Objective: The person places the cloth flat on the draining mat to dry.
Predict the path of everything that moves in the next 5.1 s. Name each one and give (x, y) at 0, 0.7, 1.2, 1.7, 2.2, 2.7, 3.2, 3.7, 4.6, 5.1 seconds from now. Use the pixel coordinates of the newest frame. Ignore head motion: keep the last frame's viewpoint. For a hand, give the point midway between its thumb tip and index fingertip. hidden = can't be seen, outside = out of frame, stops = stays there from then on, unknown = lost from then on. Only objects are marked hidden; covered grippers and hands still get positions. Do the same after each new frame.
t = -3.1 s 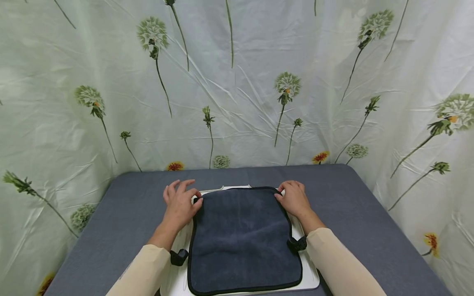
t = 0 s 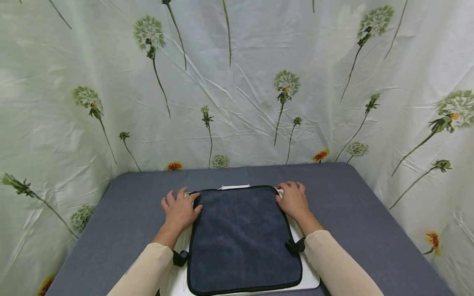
left hand: (196, 201) (194, 201) (190, 200) (189, 204) (193, 234) (197, 262) (199, 286) (197, 295) outside outside
right hand: (275, 194) (276, 196) (277, 197) (278, 200) (280, 228) (282, 251) (285, 279) (291, 288) (289, 291) (290, 292)

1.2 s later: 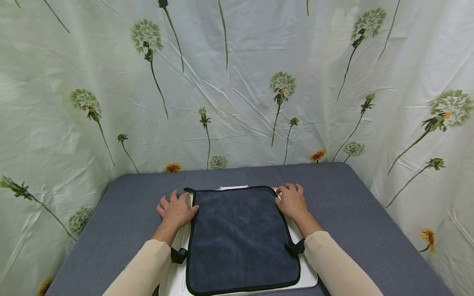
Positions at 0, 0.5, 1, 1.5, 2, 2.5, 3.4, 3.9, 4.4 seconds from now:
left hand: (189, 200) (187, 204) (192, 234) (196, 263) (198, 286) (196, 295) outside outside outside
right hand: (274, 197) (276, 200) (278, 227) (280, 250) (283, 278) (289, 287) (287, 290) stops

